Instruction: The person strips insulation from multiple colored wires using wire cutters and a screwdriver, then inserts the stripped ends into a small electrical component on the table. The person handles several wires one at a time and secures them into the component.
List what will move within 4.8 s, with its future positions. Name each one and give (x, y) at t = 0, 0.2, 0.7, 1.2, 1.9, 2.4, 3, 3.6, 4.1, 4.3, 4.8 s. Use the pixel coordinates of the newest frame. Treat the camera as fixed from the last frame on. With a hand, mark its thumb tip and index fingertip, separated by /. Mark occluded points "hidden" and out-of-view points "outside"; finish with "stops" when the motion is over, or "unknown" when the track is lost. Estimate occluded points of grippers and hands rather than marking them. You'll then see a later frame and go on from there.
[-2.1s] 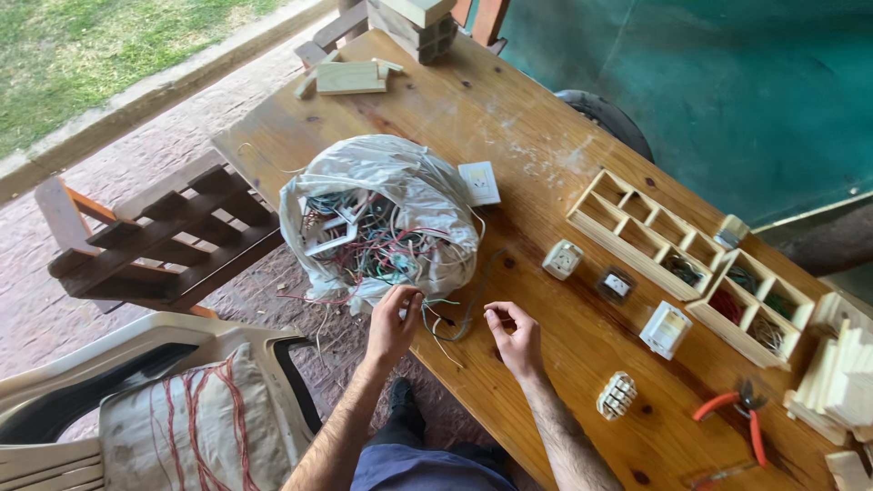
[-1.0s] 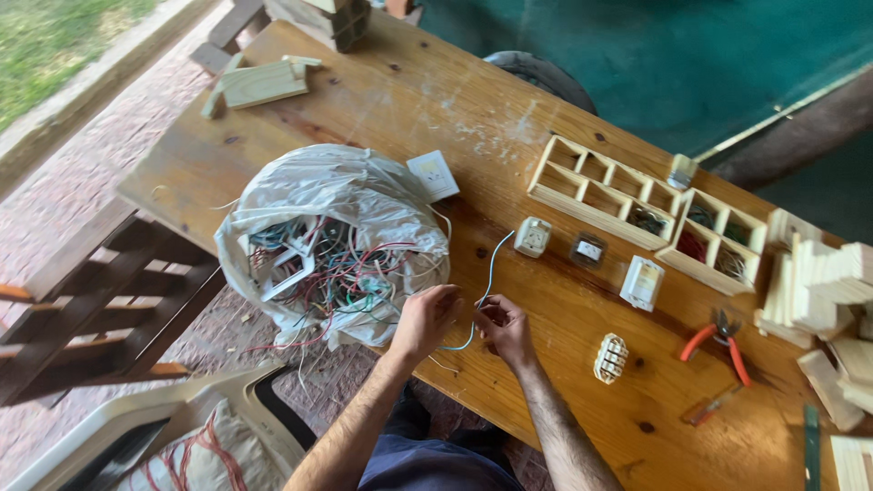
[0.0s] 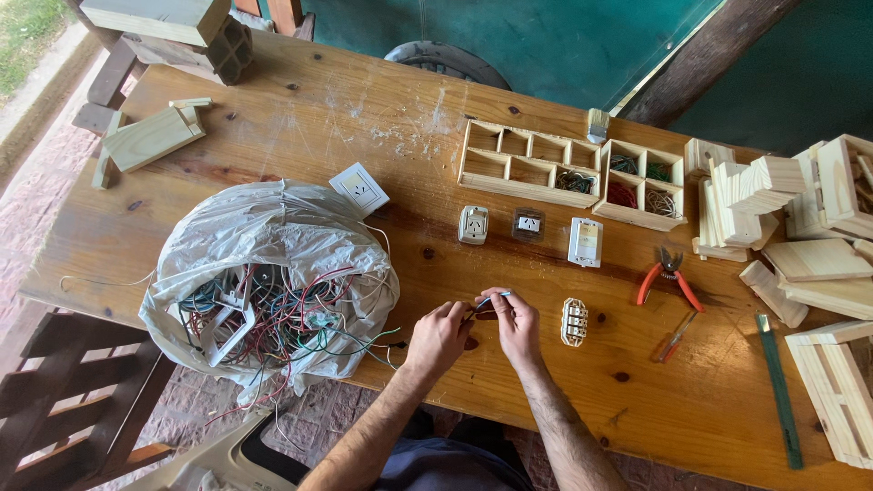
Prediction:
long light blue wire: (464, 316) (467, 313) (497, 319) (514, 323) (512, 317) (508, 312) (496, 321) (494, 315) (517, 322) (495, 326) (474, 338)
left hand: (471, 324)/(468, 309) (470, 320)/(470, 313) (492, 324)/(492, 320) (501, 327)/(500, 324) (505, 320)/(506, 320) (497, 310)/(498, 313) (489, 323)/(484, 326) (485, 317)/(481, 317) (517, 324)/(513, 321) (517, 325)/(514, 321) (533, 319)/(532, 313)
right hand: (494, 293)/(481, 295) (496, 295)/(482, 300) (521, 305)/(503, 309) (545, 308)/(525, 311) (556, 305)/(542, 308) (557, 301)/(544, 305) (559, 300)/(547, 305) (560, 297)/(549, 300) (546, 315)/(540, 312) (581, 316)/(578, 310) (644, 294)/(690, 283)

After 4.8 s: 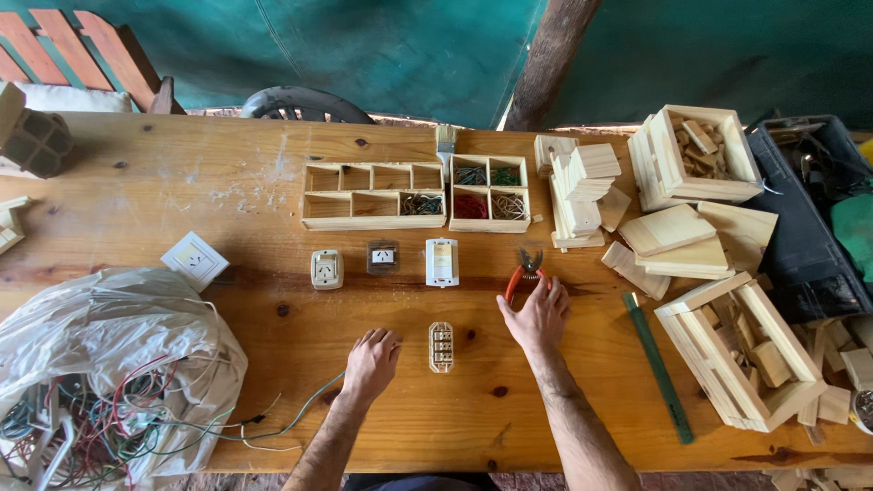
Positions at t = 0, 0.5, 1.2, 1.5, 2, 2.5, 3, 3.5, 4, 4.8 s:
orange-handled wire cutters: (527, 276) (525, 268) (440, 341) (395, 371) (384, 349) (392, 338) (470, 303) (433, 340) (406, 340) (387, 346)
oval white terminal component: (441, 346) (438, 344) (432, 355) (432, 355) (432, 355) (432, 355) (432, 355) (407, 348) (387, 355) (357, 355)
long light blue wire: (325, 389) (304, 373) (324, 358) (327, 366) (328, 383) (338, 378) (331, 371) (331, 368) (336, 376) (331, 381)
left hand: (400, 348)/(397, 343) (431, 329)/(430, 328) (334, 374)/(315, 362) (335, 369)/(330, 366) (337, 382)/(338, 380) (343, 378)/(343, 378) (339, 372)/(339, 371) (338, 369)/(340, 366) (342, 374)/(341, 373) (337, 381)/(336, 377)
right hand: (501, 298)/(543, 276) (509, 301)/(544, 266) (436, 343)/(444, 341) (398, 368)/(405, 374) (386, 336)/(386, 335) (393, 333)/(394, 333) (472, 303)/(472, 303) (428, 354)/(439, 350) (410, 355)/(420, 333) (396, 351)/(402, 339)

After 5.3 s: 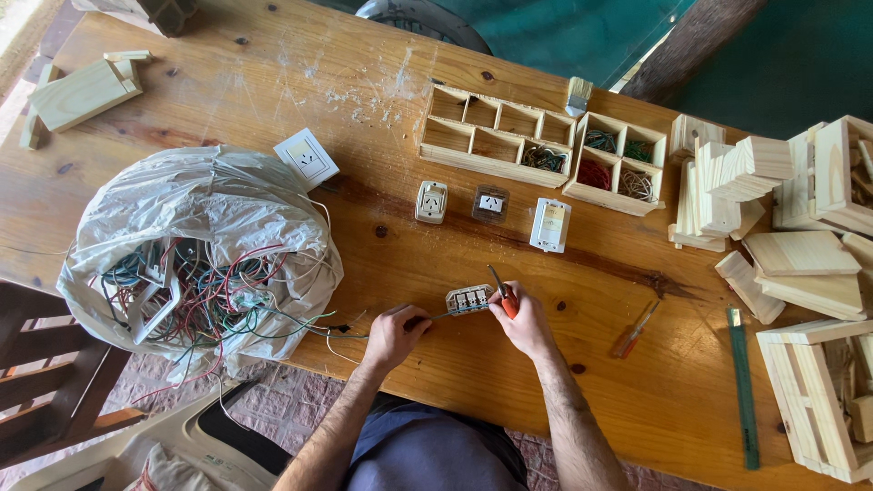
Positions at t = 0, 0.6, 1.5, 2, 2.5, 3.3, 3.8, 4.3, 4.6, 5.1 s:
orange-handled wire cutters: (506, 299) (503, 297) (504, 297) (504, 299) (503, 301) (504, 300) (505, 302) (492, 321) (452, 318) (442, 314)
long light blue wire: (431, 319) (430, 313) (433, 313) (433, 311) (434, 310) (434, 308) (433, 308) (411, 293) stops
left hand: (429, 320)/(428, 316) (432, 315)/(429, 306) (439, 311)/(440, 308) (439, 307)/(437, 305) (436, 305)/(436, 304) (438, 302)/(433, 303) (440, 304)/(433, 302) (412, 292)/(416, 291) (408, 287)/(412, 288) (415, 290)/(418, 291)
right hand: (491, 305)/(494, 296) (492, 303)/(493, 296) (491, 303)/(495, 297) (490, 306)/(495, 298) (489, 305)/(495, 298) (489, 307)/(494, 299) (490, 308)/(494, 300) (481, 322)/(485, 312) (451, 329)/(449, 319) (442, 325)/(441, 315)

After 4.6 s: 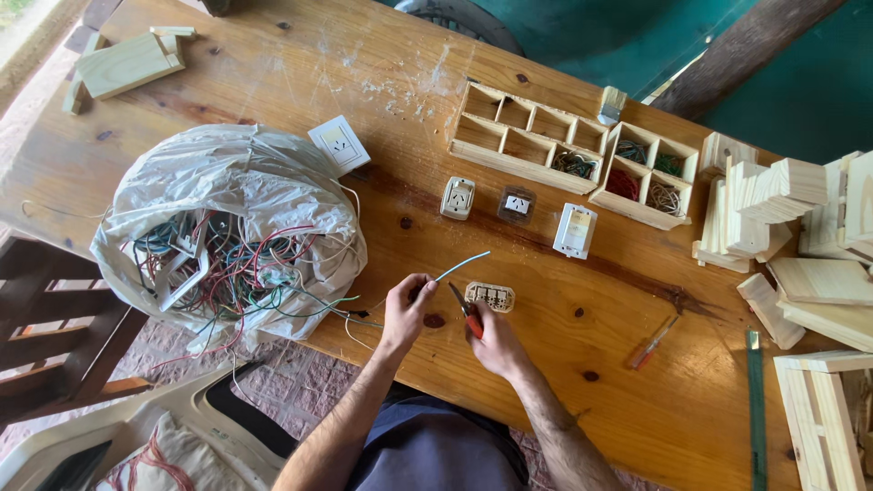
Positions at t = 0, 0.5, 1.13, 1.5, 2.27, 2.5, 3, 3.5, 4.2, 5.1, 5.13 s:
orange-handled wire cutters: (469, 316) (460, 311) (461, 311) (460, 310) (457, 314) (457, 331) (456, 335) stops
long light blue wire: (428, 284) (429, 287) (430, 288) (431, 286) (428, 288) (429, 303) (442, 300) stops
left hand: (429, 282)/(433, 283) (436, 285)/(439, 287) (439, 283)/(440, 285) (438, 284)/(440, 286) (438, 287)/(440, 290) (440, 301)/(441, 303) (449, 302)/(447, 302) (447, 305)/(447, 305) (449, 305)/(446, 299) stops
right hand: (468, 327)/(467, 317) (459, 322)/(459, 313) (459, 320)/(458, 317) (456, 320)/(457, 316) (456, 329)/(457, 321) (453, 340)/(452, 335) (439, 343)/(442, 340) (437, 346)/(440, 346) stops

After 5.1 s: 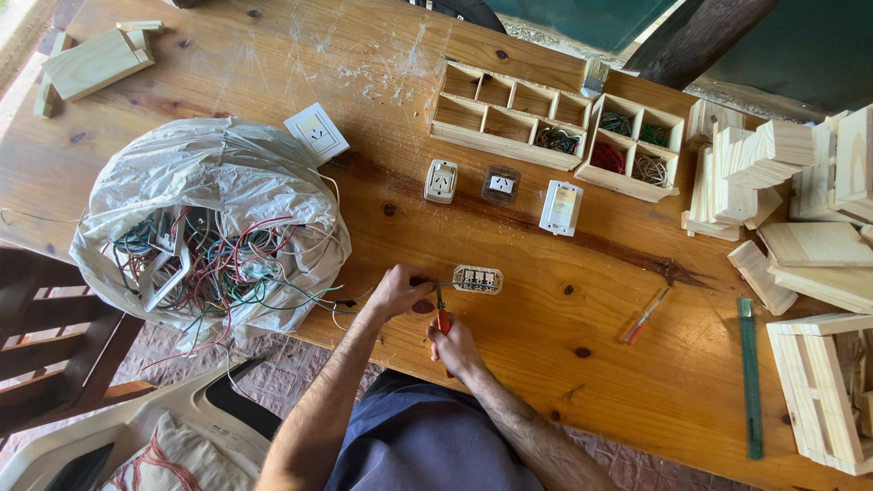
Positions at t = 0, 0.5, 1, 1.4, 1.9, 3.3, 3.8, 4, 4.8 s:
orange-handled wire cutters: (442, 319) (439, 320) (439, 315) (439, 306) (439, 302) (439, 300) (436, 298) (437, 297) (466, 281)
long light blue wire: (430, 285) (426, 286) (421, 283) (415, 277) (417, 273) (413, 273) (409, 271) (410, 270) (355, 295)
left hand: (435, 287)/(434, 283) (432, 289)/(431, 284) (423, 284)/(424, 280) (421, 276)/(420, 275) (422, 272)/(422, 270) (419, 272)/(423, 276) (418, 269)/(422, 274) (418, 268)/(423, 272) (401, 257)/(407, 256)
right hand: (428, 329)/(430, 331) (426, 333)/(428, 332) (432, 332)/(438, 326) (437, 326)/(438, 313) (440, 321)/(439, 311) (441, 318)/(442, 296) (440, 314)/(441, 295) (441, 314)/(442, 295) (462, 300)/(460, 280)

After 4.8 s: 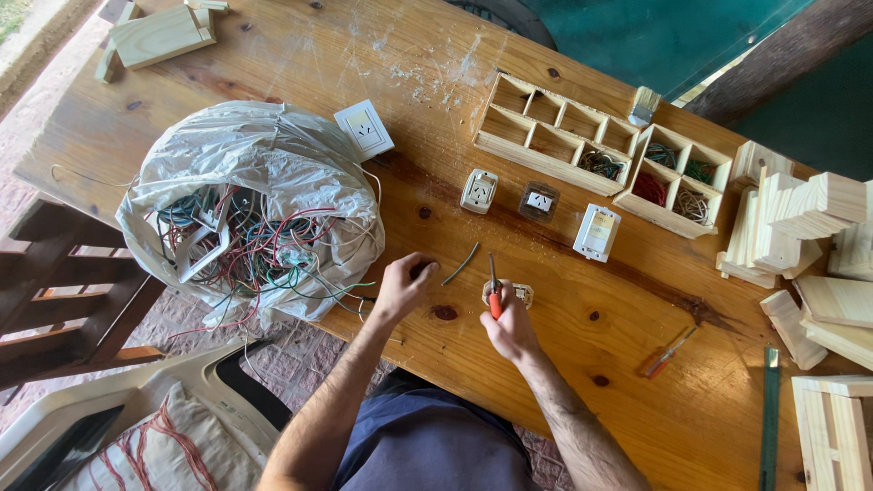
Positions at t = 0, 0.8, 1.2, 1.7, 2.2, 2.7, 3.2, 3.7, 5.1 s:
orange-handled wire cutters: (494, 295) (547, 323) (565, 330) (610, 324) (616, 313) (622, 314) (590, 321) (591, 324) (583, 324)
long light blue wire: (385, 295) (401, 281) stops
short light blue wire piece: (462, 265) (462, 265) (471, 258) (544, 289) (576, 310) (580, 327) (568, 302) (566, 294) (561, 293)
left hand: (434, 263)/(439, 262) (460, 263)/(454, 252) (462, 268)/(459, 265) (542, 299)/(548, 286) (573, 320)/(580, 308) (583, 317)/(586, 311) (577, 299)/(578, 296) (580, 293)/(582, 295) (569, 293)/(575, 295)
right hand: (487, 313)/(489, 293) (533, 341)/(535, 325) (556, 348)/(557, 332) (583, 319)/(580, 316) (587, 302)/(585, 297) (597, 304)/(594, 300) (584, 337)/(585, 326) (587, 340)/(586, 332) (582, 341)/(580, 335)

